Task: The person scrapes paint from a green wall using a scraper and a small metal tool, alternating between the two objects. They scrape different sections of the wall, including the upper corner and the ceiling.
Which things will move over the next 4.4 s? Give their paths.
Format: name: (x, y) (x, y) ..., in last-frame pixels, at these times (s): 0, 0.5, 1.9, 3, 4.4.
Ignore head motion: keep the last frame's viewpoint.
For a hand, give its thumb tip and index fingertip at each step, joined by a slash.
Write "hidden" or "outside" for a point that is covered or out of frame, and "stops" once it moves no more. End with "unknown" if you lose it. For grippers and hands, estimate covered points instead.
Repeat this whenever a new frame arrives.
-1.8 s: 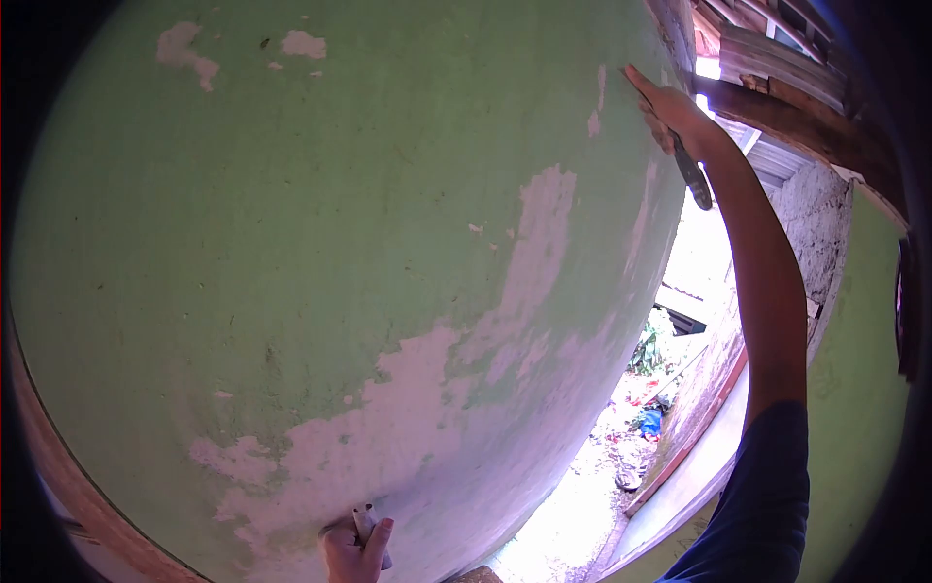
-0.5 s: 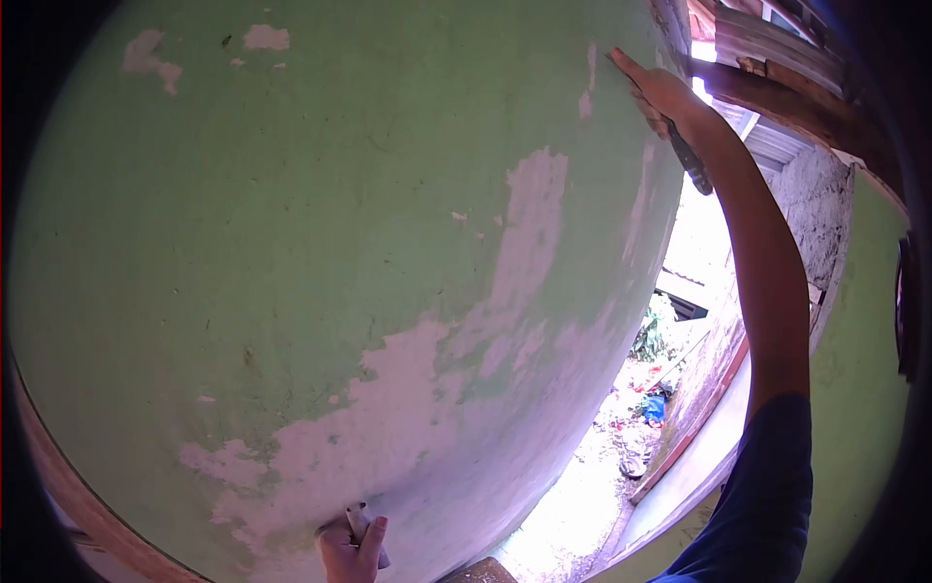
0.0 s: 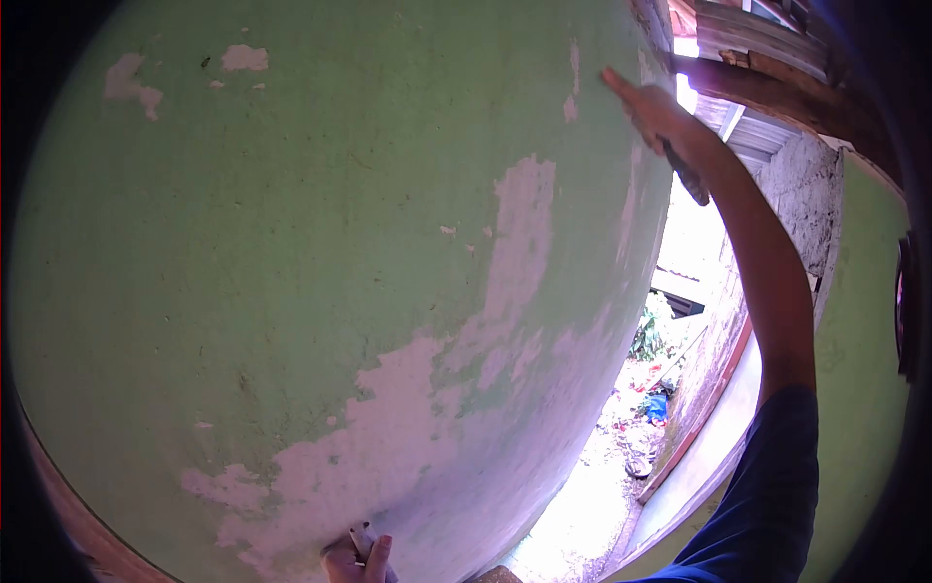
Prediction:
scraper with blue patterned handle: (666, 146) (654, 177) (628, 149) (530, 511) (508, 530)
small flat metal tool: (366, 545) (374, 544) (372, 544) (366, 549) (539, 505)
left hand: (382, 537)/(375, 560) (392, 537)/(380, 562) (388, 538)/(378, 559) (386, 554)/(377, 568) (525, 529)/(522, 530)
right hand: (600, 73)/(638, 115) (595, 99)/(633, 143) (585, 78)/(610, 124) (535, 510)/(541, 511) (539, 514)/(528, 509)

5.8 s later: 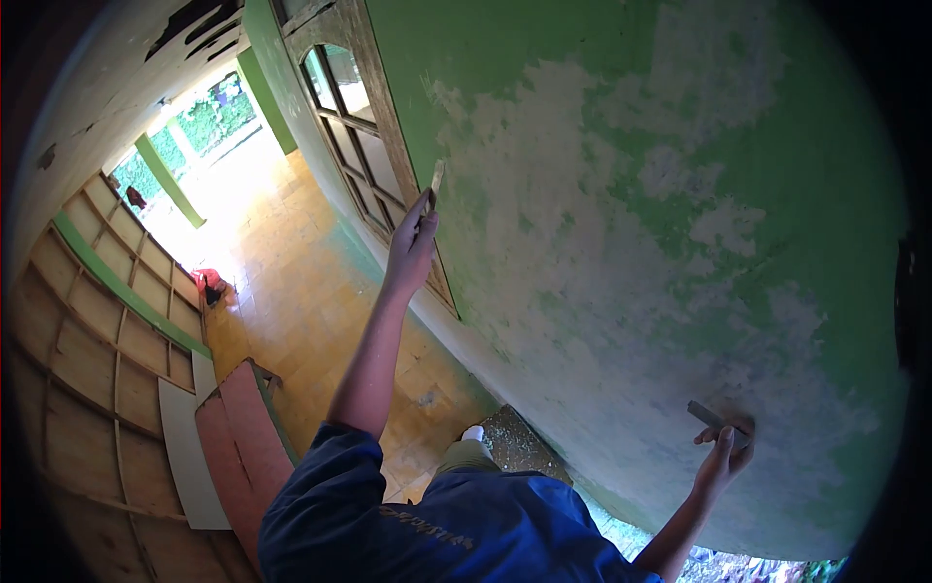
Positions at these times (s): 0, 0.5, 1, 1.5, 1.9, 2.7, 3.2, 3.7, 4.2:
scraper with blue patterned handle: (431, 200) (437, 148) (427, 137) (419, 202) (415, 179) (372, 56) outside outside hidden
small flat metal tool: (715, 423) (712, 421) (686, 383) (656, 347) (644, 339) (647, 334) (643, 339) (635, 340) (691, 378)
left hand: (432, 215)/(431, 196) (442, 163)/(440, 140) (432, 150)/(429, 126) (425, 209)/(422, 186) (420, 188)/(417, 165) (377, 70)/(375, 44) outside unknown
right hand: (730, 426)/(727, 422) (727, 426)/(725, 424) (700, 390)/(705, 386) (669, 352)/(682, 351) (655, 341)/(670, 346) (676, 337)/(678, 337) (673, 342)/(669, 339) (658, 336)/(658, 342) (719, 382)/(713, 391)

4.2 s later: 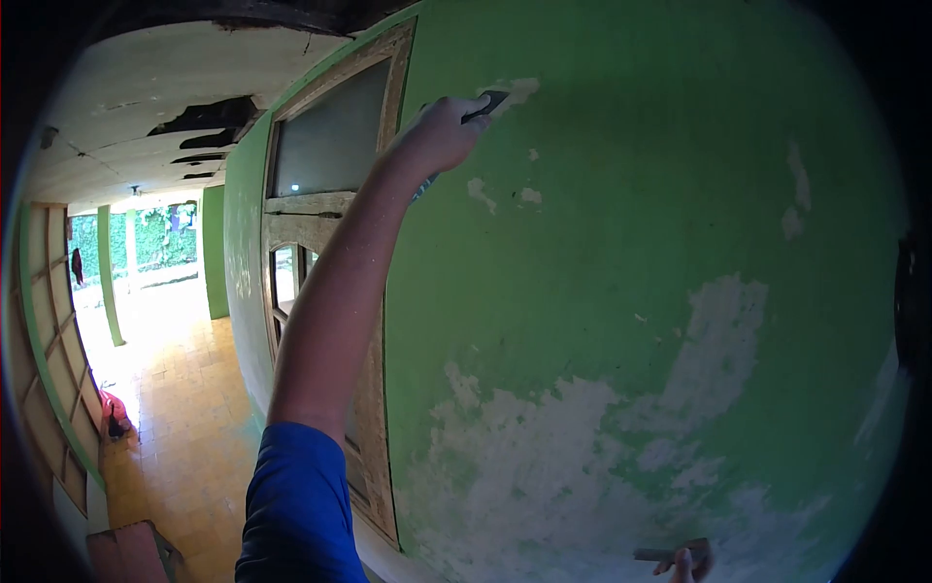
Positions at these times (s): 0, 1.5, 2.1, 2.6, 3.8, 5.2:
scraper with blue patterned handle: (466, 120) (484, 115) (487, 116) (498, 119) (499, 111) (499, 134)
small flat metal tool: (667, 554) (709, 550) (708, 550) (709, 553) stops
left hand: (489, 118)/(484, 100) (520, 112)/(507, 100) (520, 110)/(508, 99) (544, 107)/(529, 92) (549, 96)/(535, 80) (554, 113)/(530, 100)
right hand: (687, 547)/(684, 554) (722, 538)/(717, 547) (726, 538)/(719, 548) (723, 542)/(718, 546) (729, 542)/(725, 550) (728, 544)/(722, 553)

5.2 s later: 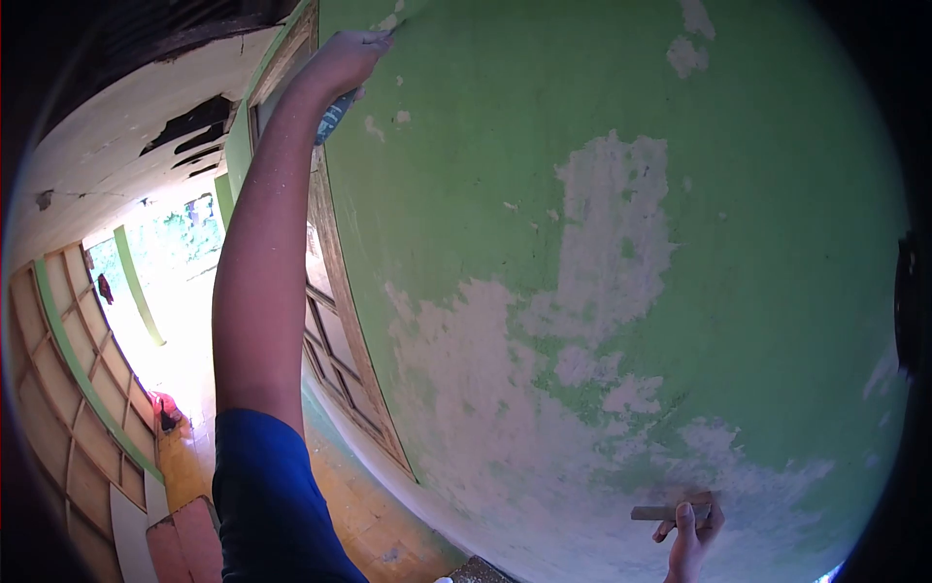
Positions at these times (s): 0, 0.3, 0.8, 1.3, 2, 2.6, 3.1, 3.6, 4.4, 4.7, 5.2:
scraper with blue patterned handle: (360, 76) (355, 63) (352, 64) (354, 55) (363, 78) (365, 66) (365, 76) (363, 84) (359, 105) (357, 101) (347, 115)
left hand: (397, 39)/(389, 35) (391, 30)/(384, 30) (388, 29)/(382, 30) (384, 23)/(380, 16) (402, 37)/(397, 33) (398, 29)/(392, 36) (405, 38)/(396, 37) (401, 43)/(394, 41) (393, 62)/(384, 56) (389, 61)/(382, 54) (375, 79)/(370, 74)

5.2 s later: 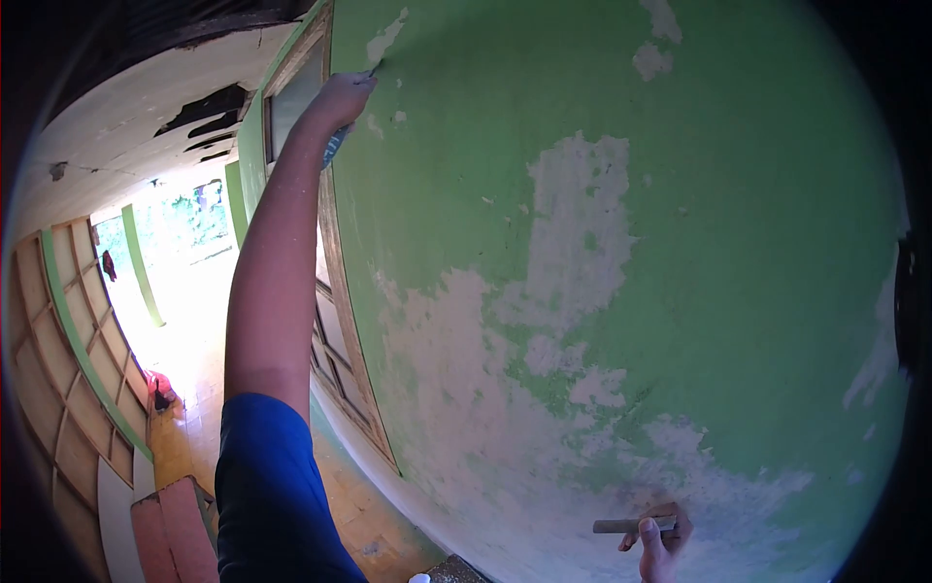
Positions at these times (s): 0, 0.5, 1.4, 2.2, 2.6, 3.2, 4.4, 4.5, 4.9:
scraper with blue patterned handle: (351, 112) (346, 111) (336, 88) (343, 142) (363, 122) (364, 125) (336, 204) (345, 255) (480, 549)
small flat metal tool: (631, 525) (630, 521) (626, 504) (633, 514) (626, 518) (629, 523) (626, 527) (634, 541) outside
left hand: (378, 80)/(374, 76) (369, 81)/(367, 74) (357, 57)/(357, 50) (364, 116)/(365, 101) (384, 102)/(384, 88) (389, 99)/(386, 90) (362, 153)/(370, 126) (358, 229)/(362, 209) (486, 513)/(492, 544)
right hand: (647, 518)/(648, 514) (648, 517)/(648, 513) (648, 495)/(644, 502) (655, 509)/(671, 498) (646, 508)/(646, 506) (647, 520)/(643, 522) (634, 525)/(636, 524) (636, 541)/(636, 541) outside

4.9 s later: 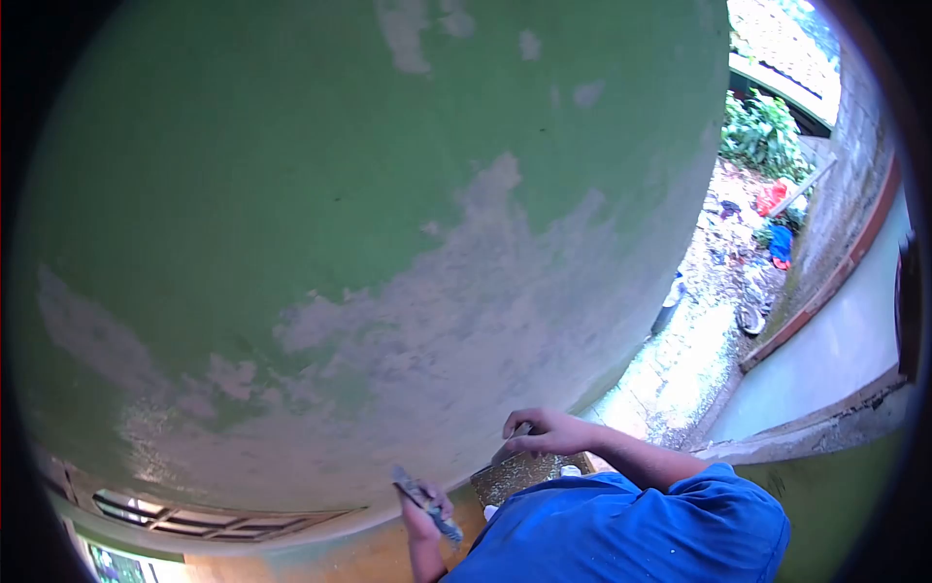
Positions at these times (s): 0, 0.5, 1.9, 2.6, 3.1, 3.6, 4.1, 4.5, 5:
scraper with blue patterned handle: (427, 506) (487, 470) (524, 449) (750, 121) outside hidden hidden hidden hidden
small flat metal tool: (505, 449) (535, 446) (493, 403) (403, 448) (403, 463) (412, 451) (427, 459) (432, 466) (445, 468)
left hand: (388, 486)/(426, 493) (488, 443)/(495, 471) (487, 415)/(496, 406) (415, 453)/(401, 457) (416, 465)/(407, 459) (414, 457)/(419, 447) (433, 467)/(426, 455) (434, 464)/(442, 467) (450, 468)/(449, 467)
right hand: (515, 443)/(514, 438) (549, 451)/(541, 441) (548, 482)/(547, 442) (757, 157)/(759, 118) outside unknown

